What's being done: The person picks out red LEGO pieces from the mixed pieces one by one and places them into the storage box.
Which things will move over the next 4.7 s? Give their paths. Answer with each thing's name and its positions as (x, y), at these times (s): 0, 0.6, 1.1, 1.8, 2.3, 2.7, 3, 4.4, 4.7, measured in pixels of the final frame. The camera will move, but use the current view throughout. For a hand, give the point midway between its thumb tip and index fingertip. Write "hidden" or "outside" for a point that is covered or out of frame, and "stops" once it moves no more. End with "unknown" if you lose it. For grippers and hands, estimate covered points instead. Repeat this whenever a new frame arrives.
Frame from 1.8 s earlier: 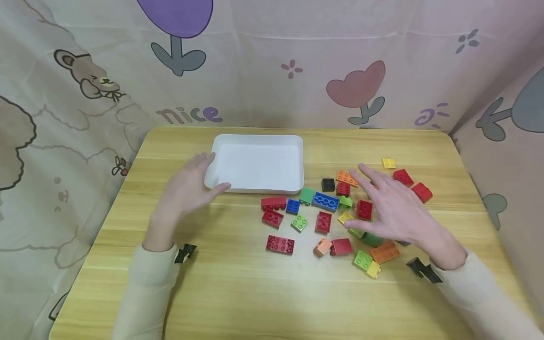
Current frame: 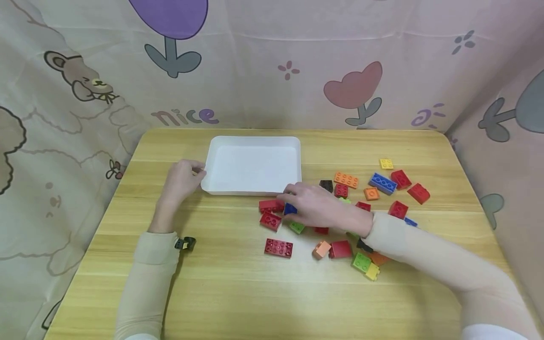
long red LEGO brick: (271, 206) (271, 206) (271, 207) (270, 202) (266, 193) (258, 184) (249, 174) (231, 148) (231, 152)
right hand: (274, 211) (270, 209) (272, 211) (270, 204) (267, 196) (258, 186) (249, 177) (226, 148) (226, 151)

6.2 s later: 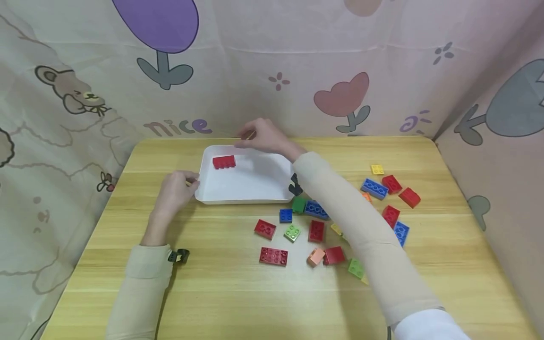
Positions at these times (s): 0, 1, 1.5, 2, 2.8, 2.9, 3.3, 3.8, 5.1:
short red LEGO brick: (265, 230) (265, 230) (265, 230) (265, 230) (264, 230) (264, 230) (262, 227) (257, 220) (245, 171)
right hand: (229, 140) (246, 169) (253, 206) (254, 226) (254, 236) (254, 236) (253, 234) (248, 224) (236, 173)

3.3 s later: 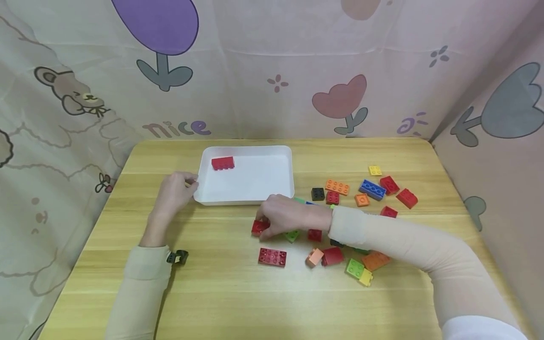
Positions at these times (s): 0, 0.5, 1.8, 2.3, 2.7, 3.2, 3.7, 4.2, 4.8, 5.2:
short red LEGO brick: (261, 228) (256, 220) (244, 172) (240, 160) (238, 157) (241, 158) (244, 161) stops
right hand: (252, 234) (247, 225) (235, 174) (230, 161) (229, 158) (231, 159) (233, 163) (233, 161) (234, 154) (236, 148)

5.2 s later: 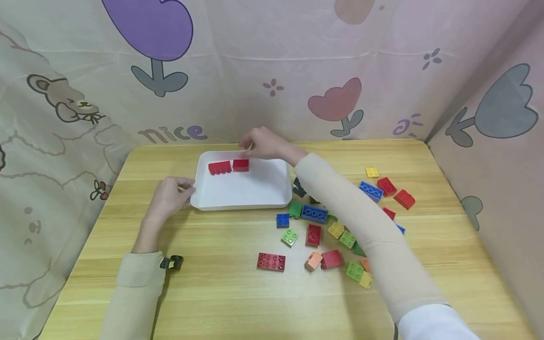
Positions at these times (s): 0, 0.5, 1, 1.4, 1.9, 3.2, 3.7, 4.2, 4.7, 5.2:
long red LEGO brick: (271, 262) (271, 262) (271, 262) (271, 262) (271, 262) (270, 262) (263, 252) (259, 237) (257, 217) (255, 198)
right hand: (232, 152) (233, 162) (245, 199) (254, 231) (261, 259) (267, 271) (260, 260) (253, 242) (250, 222) (249, 201)

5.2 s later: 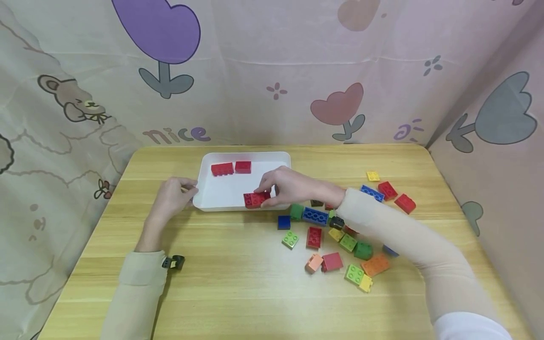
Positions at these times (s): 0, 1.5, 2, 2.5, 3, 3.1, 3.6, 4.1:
long red LEGO brick: (258, 199) (263, 168) stops
right hand: (251, 202) (257, 170) (259, 169) (258, 168) (257, 166) (258, 166) (268, 171) (279, 177)

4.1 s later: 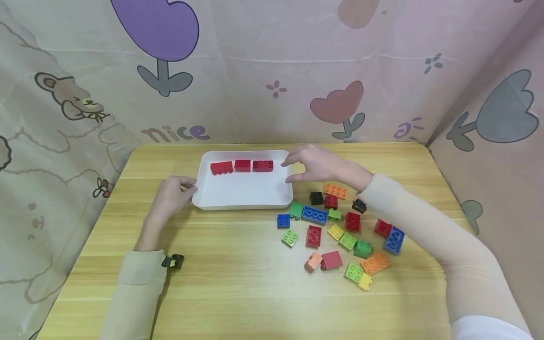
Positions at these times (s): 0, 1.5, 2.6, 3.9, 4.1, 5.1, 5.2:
short red LEGO brick: (314, 236) (314, 236) (314, 237) (309, 230) (307, 223) (290, 196) (288, 193)
right hand: (279, 176) (308, 225) (308, 244) (303, 234) (302, 229) (283, 199) (280, 196)

